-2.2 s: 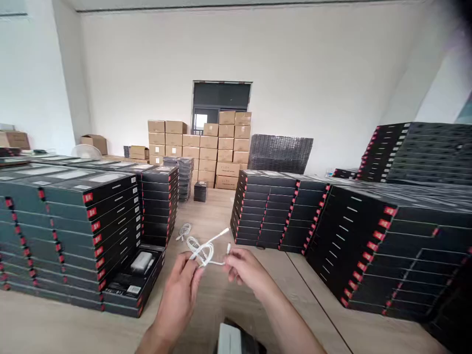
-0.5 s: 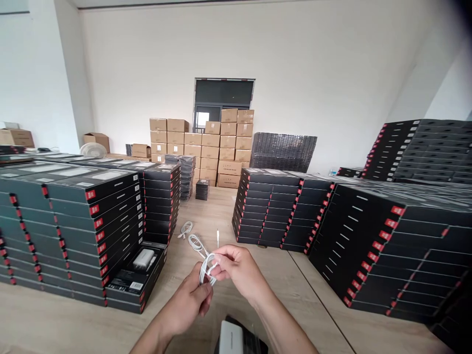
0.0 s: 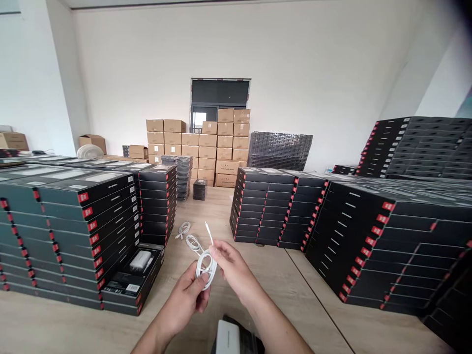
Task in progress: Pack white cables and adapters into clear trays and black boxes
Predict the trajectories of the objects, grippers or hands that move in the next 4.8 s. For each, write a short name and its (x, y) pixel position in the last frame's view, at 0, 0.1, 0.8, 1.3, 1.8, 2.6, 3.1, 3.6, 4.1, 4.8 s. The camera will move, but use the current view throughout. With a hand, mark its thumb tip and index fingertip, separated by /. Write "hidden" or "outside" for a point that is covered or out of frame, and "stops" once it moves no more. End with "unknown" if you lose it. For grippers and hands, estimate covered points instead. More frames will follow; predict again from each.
white coiled cable: (206, 268) (209, 276) (200, 278) (199, 276) (197, 273) (197, 282) (199, 295) (197, 275) (209, 274) (254, 273)
left hand: (212, 270)/(211, 279) (214, 275)/(215, 281) (204, 279)/(205, 279) (205, 278)/(206, 284) (199, 270)/(198, 276) (202, 270)/(202, 275) (205, 280)/(205, 293) (205, 266)/(204, 277) (210, 268)/(214, 274) (216, 347)/(201, 337)
right hand: (209, 249)/(207, 247) (206, 251)/(206, 259) (199, 259)/(203, 262) (203, 253)/(206, 268) (210, 260)/(211, 275) (207, 270)/(193, 257) (196, 277)/(196, 280) (207, 245)/(208, 237) (207, 245)/(202, 239) (253, 233)/(247, 245)

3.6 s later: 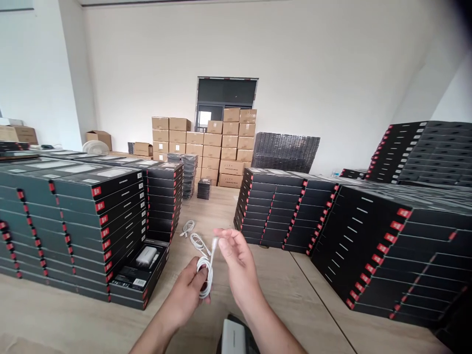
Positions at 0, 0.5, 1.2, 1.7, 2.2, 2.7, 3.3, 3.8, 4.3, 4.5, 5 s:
white coiled cable: (205, 274) (217, 274) (264, 276) (259, 270) (218, 262) (207, 267) (206, 266) (204, 280) (206, 294) (208, 299) (206, 298)
clear tray with white adapter: (235, 337) (235, 337) (238, 345) (211, 266) (197, 252) (193, 250) (198, 252) (193, 262) (201, 273) stops
left hand: (213, 266)/(211, 276) (218, 268)/(222, 274) (223, 347)/(207, 335) (208, 261)/(203, 269) (204, 259)/(195, 246) (203, 259)/(191, 241) (207, 272)/(197, 241) (193, 259)/(193, 238) (202, 270)/(203, 247) (202, 272)/(202, 251) (199, 272)/(200, 247)
right hand: (216, 245)/(217, 237) (216, 244)/(210, 238) (263, 235)/(256, 247) (262, 244)/(254, 248) (220, 247)/(217, 236) (216, 255)/(210, 241) (215, 262)/(205, 249) (219, 248)/(217, 233) (214, 259)/(204, 249) (213, 260)/(204, 259) (215, 267)/(203, 253)

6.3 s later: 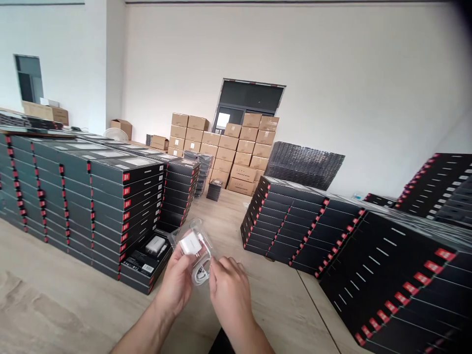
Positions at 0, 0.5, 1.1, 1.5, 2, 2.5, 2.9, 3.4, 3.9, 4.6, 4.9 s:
white coiled cable: (201, 271) (210, 275) (210, 276) (213, 280) (216, 284) (213, 285) (213, 288) (215, 316) (254, 250) (238, 252) (231, 245)
clear tray with white adapter: (195, 254) (202, 258) (202, 258) (204, 262) (206, 265) (205, 264) (206, 266) (216, 289) (267, 243) (252, 246) (248, 240)
black window box: (221, 344) (221, 344) (221, 344) (221, 344) (221, 344) (221, 344) (221, 344) (221, 344) outside (215, 305) (214, 282)
left hand: (198, 253)/(192, 232) (204, 257)/(197, 234) (205, 258)/(199, 236) (211, 263)/(206, 242) (210, 266)/(206, 245) (202, 269)/(207, 241) (204, 269)/(209, 245) (211, 280)/(226, 266) outside/(237, 322) (224, 316)/(224, 267) (220, 289)/(216, 245)
right hand: (217, 265)/(210, 266) (223, 255)/(219, 260) (221, 256)/(220, 261) (223, 260)/(221, 265) (222, 259)/(221, 259) (227, 257)/(218, 253) (230, 270)/(223, 252) (231, 258)/(224, 245) (291, 243)/(294, 239) (277, 243)/(276, 234) (271, 245)/(273, 237)

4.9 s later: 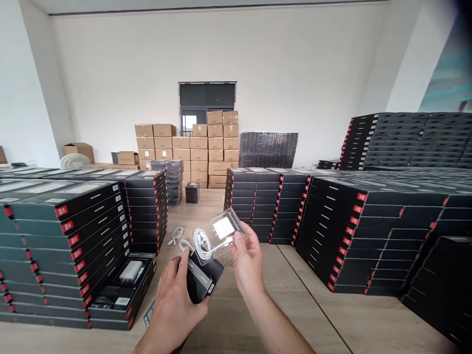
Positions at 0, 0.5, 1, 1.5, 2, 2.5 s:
white coiled cable: (202, 244) (202, 260) (224, 271) (216, 288) (217, 281) (216, 288)
clear tray with white adapter: (217, 234) (211, 247) (215, 258) (205, 286) (205, 283) (204, 289)
black window box: (188, 288) (185, 287) (200, 286) (205, 284) (206, 285) (205, 289)
left hand: (200, 292)/(189, 249) (195, 289)/(187, 245) (200, 301)/(195, 248) (197, 276)/(180, 246) (188, 271)/(190, 265) (191, 276)/(194, 270)
right hand: (236, 232)/(239, 223) (227, 234)/(227, 225) (220, 275)/(212, 258) (223, 242)/(214, 245) (221, 252)/(220, 251) (215, 267)/(217, 257)

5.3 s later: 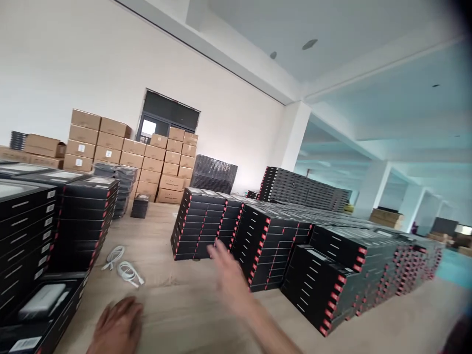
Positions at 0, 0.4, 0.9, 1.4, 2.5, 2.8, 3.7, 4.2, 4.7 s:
black window box: (324, 262) (322, 263) (158, 309) (150, 299) (153, 320) (141, 323) (131, 353) (141, 342) (143, 348)
clear tray with white adapter: (317, 255) (318, 258) (155, 298) hidden (162, 324) (162, 311) (194, 341) (181, 340) (181, 340)
white coiled cable: (129, 273) (129, 273) (129, 273) (129, 273) (129, 273) (129, 273) (129, 273) (129, 273) (132, 286)
left hand: (138, 322)/(142, 308) (136, 320)/(144, 305) (145, 291)/(152, 288) (158, 294)/(120, 264) (149, 338)/(167, 285) (145, 322)/(162, 277) (149, 331)/(134, 326) (135, 305)/(127, 307) (126, 284)/(126, 275)
right hand: (211, 280)/(210, 248) (339, 281)/(328, 273) (148, 349)/(140, 320) (142, 336)/(141, 307) (180, 303)/(170, 287) (171, 306)/(159, 306) (192, 300)/(189, 307) (147, 271)/(149, 276) (145, 272)/(143, 274)

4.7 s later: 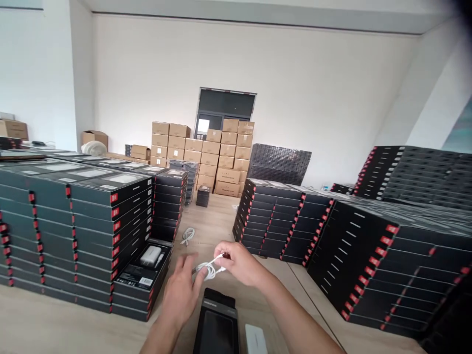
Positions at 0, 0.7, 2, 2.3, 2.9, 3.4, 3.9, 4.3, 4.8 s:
white coiled cable: (207, 269) (224, 279) (220, 271) (220, 275) (222, 276) (222, 271) (213, 270) (214, 270) (210, 271)
left hand: (203, 266)/(201, 258) (221, 274)/(226, 287) (223, 274)/(225, 288) (229, 291)/(223, 279) (219, 275)/(226, 286) (220, 275)/(221, 284) (211, 264)/(216, 279) (213, 266)/(218, 277) (208, 263)/(215, 280)
right hand: (217, 259)/(215, 261) (243, 244)/(241, 252) (237, 257)/(233, 260) (233, 257)/(226, 250) (236, 258)/(229, 251) (241, 259)/(237, 261) (230, 264)/(230, 273) (221, 259)/(219, 268) (217, 267)/(222, 248)

